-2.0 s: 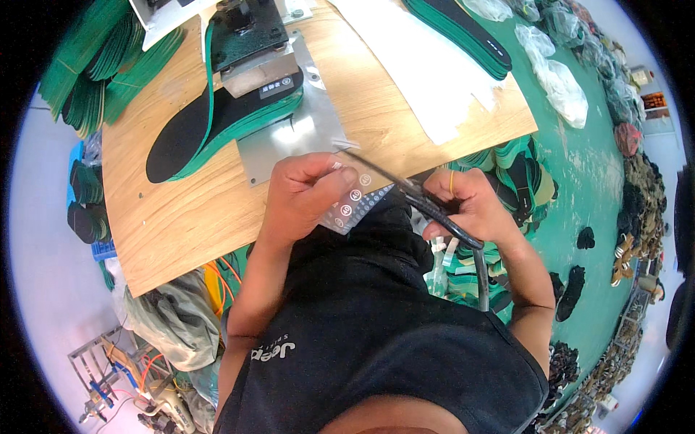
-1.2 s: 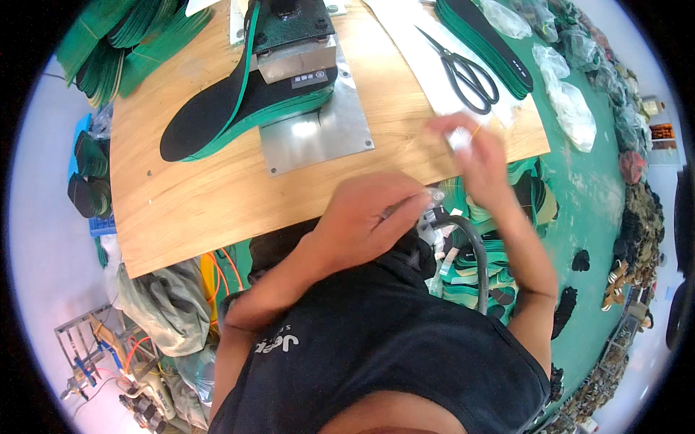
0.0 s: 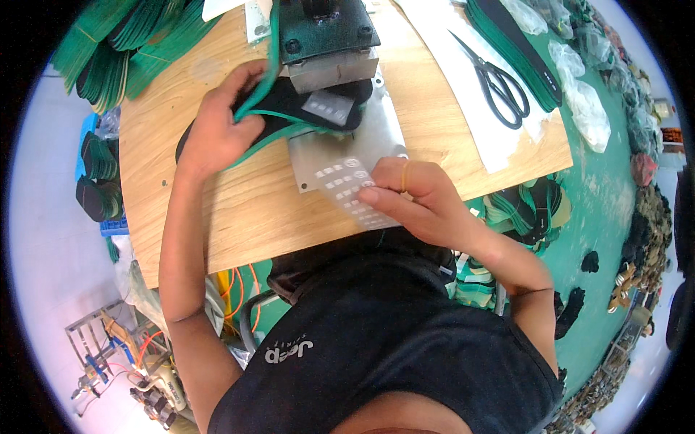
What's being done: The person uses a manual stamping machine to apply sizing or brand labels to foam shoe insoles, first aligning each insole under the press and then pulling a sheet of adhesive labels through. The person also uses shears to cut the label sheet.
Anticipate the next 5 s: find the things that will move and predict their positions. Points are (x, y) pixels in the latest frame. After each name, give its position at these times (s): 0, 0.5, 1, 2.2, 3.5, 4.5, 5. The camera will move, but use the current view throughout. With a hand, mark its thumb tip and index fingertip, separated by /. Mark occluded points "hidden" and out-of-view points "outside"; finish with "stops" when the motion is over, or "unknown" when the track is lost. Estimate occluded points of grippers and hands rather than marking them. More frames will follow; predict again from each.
clear printed label strip: (353, 193) (360, 156) (355, 156) (358, 157) (358, 161) (361, 156) (356, 156)
stack of black and green insoles: (261, 114) (244, 113) (263, 112) (266, 118) (275, 113) (245, 116) (247, 115)
left hand: (258, 110)/(267, 72) (230, 72)/(253, 65) (264, 89)/(268, 81) (270, 94)/(270, 82) (292, 133)/(275, 70) (233, 79)/(245, 74) (236, 82)/(246, 74)
right hand: (365, 194)/(371, 196) (356, 122)/(350, 138) (352, 111)/(345, 129) (356, 115)/(348, 130) (362, 113)/(357, 133) (365, 115)/(361, 136) (357, 114)/(358, 141)

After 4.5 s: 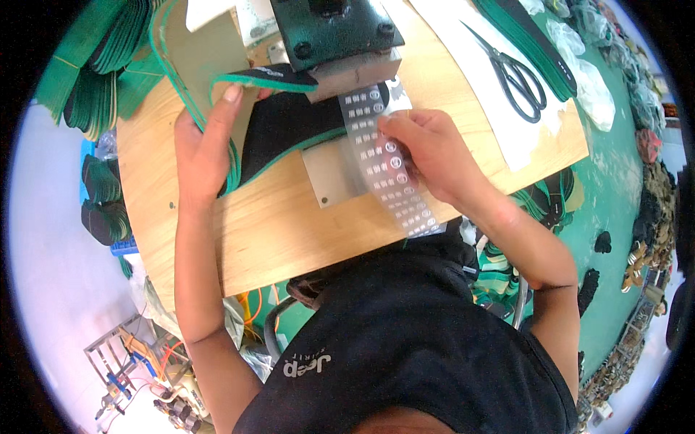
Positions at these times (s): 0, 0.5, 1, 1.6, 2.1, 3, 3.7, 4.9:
clear printed label strip: (382, 163) (377, 163) (374, 169) (414, 165) (373, 162) (372, 170) (374, 167) (395, 165)
stack of black and green insoles: (250, 128) (252, 127) (256, 116) (257, 123) (244, 133) (266, 122) (243, 135) (251, 123)
left hand: (232, 90)/(245, 82) (236, 93)/(246, 81) (285, 120)/(271, 109) (249, 123)/(246, 104) (224, 114)/(227, 100) (293, 141)/(274, 104) (218, 121)/(214, 105) (250, 126)/(245, 108)
right hand: (383, 118)/(381, 141) (374, 117)/(378, 147) (370, 115)/(373, 143) (420, 108)/(411, 125) (372, 119)/(376, 147) (381, 126)/(382, 147) (372, 119)/(379, 145) (402, 113)/(402, 140)

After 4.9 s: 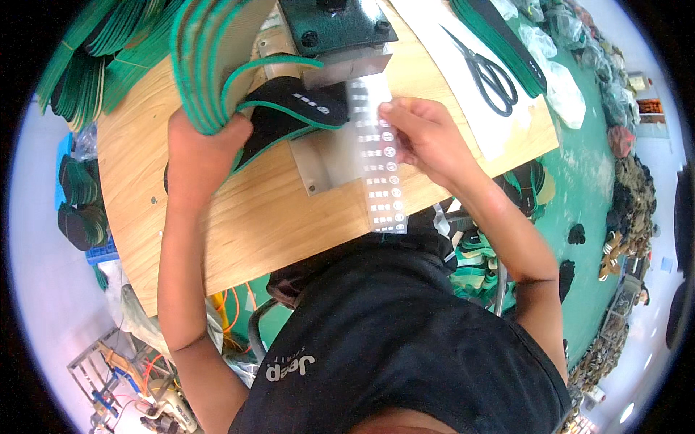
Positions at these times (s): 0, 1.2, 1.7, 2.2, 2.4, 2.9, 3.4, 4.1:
clear printed label strip: (378, 155) (362, 164) (356, 158) (359, 166) (359, 166) (376, 159) (354, 158) (357, 165)
stack of black and green insoles: (241, 114) (259, 114) (226, 133) (236, 129) (262, 110) (239, 120) (225, 129) (234, 130)
left hand: (240, 116)/(236, 99) (270, 134)/(253, 93) (203, 114)/(192, 96) (223, 123)/(200, 103) (265, 131)/(240, 81) (228, 121)/(213, 102) (203, 123)/(184, 102) (223, 124)/(205, 106)
right hand: (385, 106)/(384, 132) (361, 118)/(370, 142) (357, 113)/(364, 136) (353, 112)/(360, 135) (354, 113)/(361, 137) (378, 106)/(378, 129) (353, 116)/(368, 142) (352, 117)/(366, 142)

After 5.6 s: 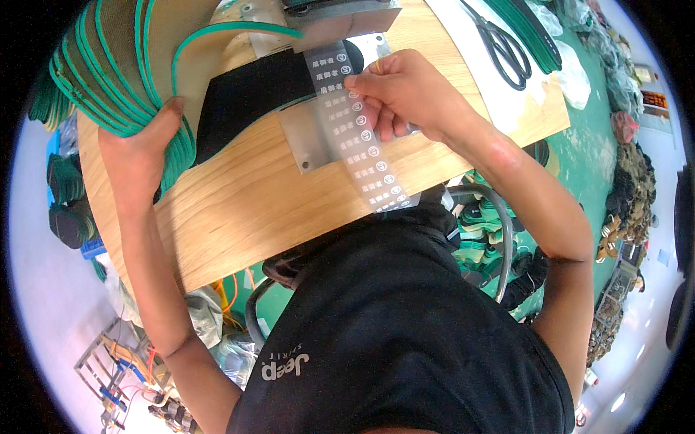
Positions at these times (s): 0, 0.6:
stack of black and green insoles: (202, 109) (214, 96)
left hand: (172, 100)/(151, 82) (199, 106)/(179, 88)

